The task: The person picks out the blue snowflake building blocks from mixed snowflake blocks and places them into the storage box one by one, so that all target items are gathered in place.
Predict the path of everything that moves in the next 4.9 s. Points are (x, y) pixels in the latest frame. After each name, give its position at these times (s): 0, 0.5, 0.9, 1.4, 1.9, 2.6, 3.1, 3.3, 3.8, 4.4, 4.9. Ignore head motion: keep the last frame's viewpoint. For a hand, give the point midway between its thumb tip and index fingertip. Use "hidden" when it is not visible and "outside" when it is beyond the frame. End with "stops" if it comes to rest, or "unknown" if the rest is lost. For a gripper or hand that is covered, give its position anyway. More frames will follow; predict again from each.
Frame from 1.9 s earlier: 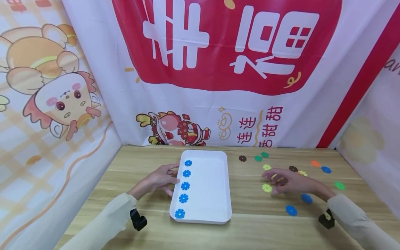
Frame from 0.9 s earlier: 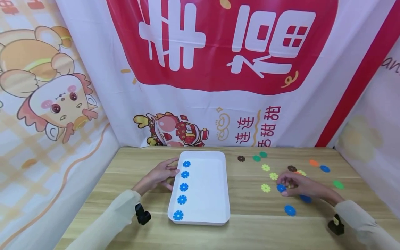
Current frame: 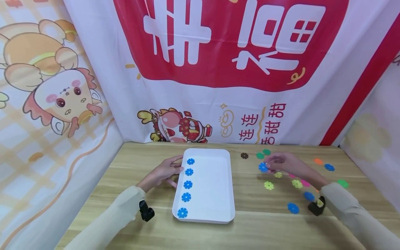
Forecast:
blue snowflake block: (264, 167) (235, 159) (216, 155) (202, 160) stops
right hand: (262, 165) (236, 157) (216, 154) (201, 156) (200, 159) (214, 150) (265, 141) (287, 142) (321, 156) (326, 165) (327, 166)

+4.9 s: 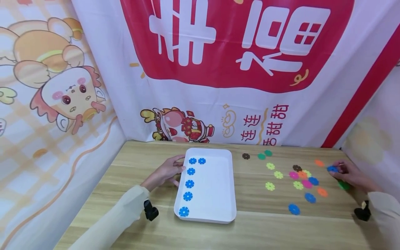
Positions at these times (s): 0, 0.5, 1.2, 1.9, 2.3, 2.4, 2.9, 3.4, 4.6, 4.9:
blue snowflake block: (333, 169) (320, 159) (264, 146) (216, 156) (203, 167) (203, 170) stops
right hand: (329, 168) (316, 157) (263, 142) (215, 154) (203, 164) (202, 166) (202, 168) (209, 156) (298, 163) (309, 173)

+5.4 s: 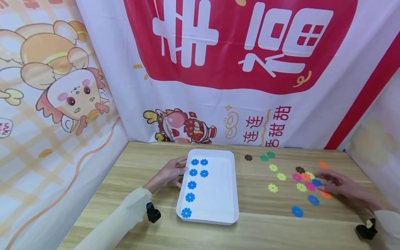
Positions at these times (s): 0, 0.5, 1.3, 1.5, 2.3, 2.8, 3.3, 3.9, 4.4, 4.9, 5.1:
blue snowflake block: (317, 183) (318, 182) (299, 172) (286, 169) (232, 170) (213, 179) (204, 184) stops
right hand: (314, 180) (314, 181) (296, 170) (284, 166) (232, 168) (213, 175) (202, 180) (208, 173) (218, 176) (243, 176) (256, 180)

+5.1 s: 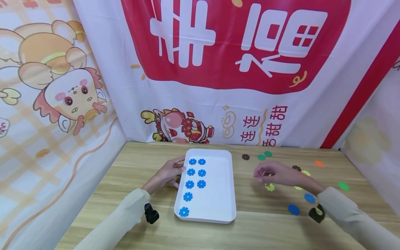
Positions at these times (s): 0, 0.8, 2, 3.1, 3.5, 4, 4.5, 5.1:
blue snowflake block: (294, 210) (294, 210) (291, 208) (278, 191) (253, 179) (222, 182) (208, 189) (204, 194)
right hand: (253, 179) (293, 201) (288, 206) (273, 188) (250, 177) (221, 179) (206, 185) (202, 190)

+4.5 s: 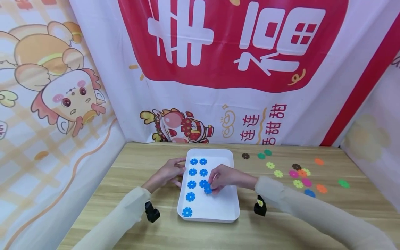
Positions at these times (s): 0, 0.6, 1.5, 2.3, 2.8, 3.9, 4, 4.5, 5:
right hand: (207, 185) (203, 190) (220, 175) (270, 177) (298, 179) (308, 191) (310, 192) (302, 192) (299, 191)

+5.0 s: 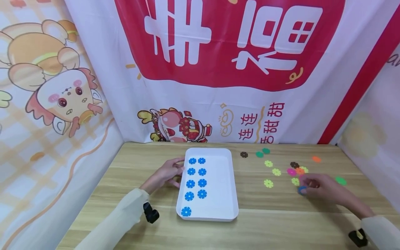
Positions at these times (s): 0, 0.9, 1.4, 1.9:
blue snowflake block: (302, 190) (219, 185) (203, 205) (201, 207)
right hand: (297, 189) (218, 183) (201, 200) (200, 203)

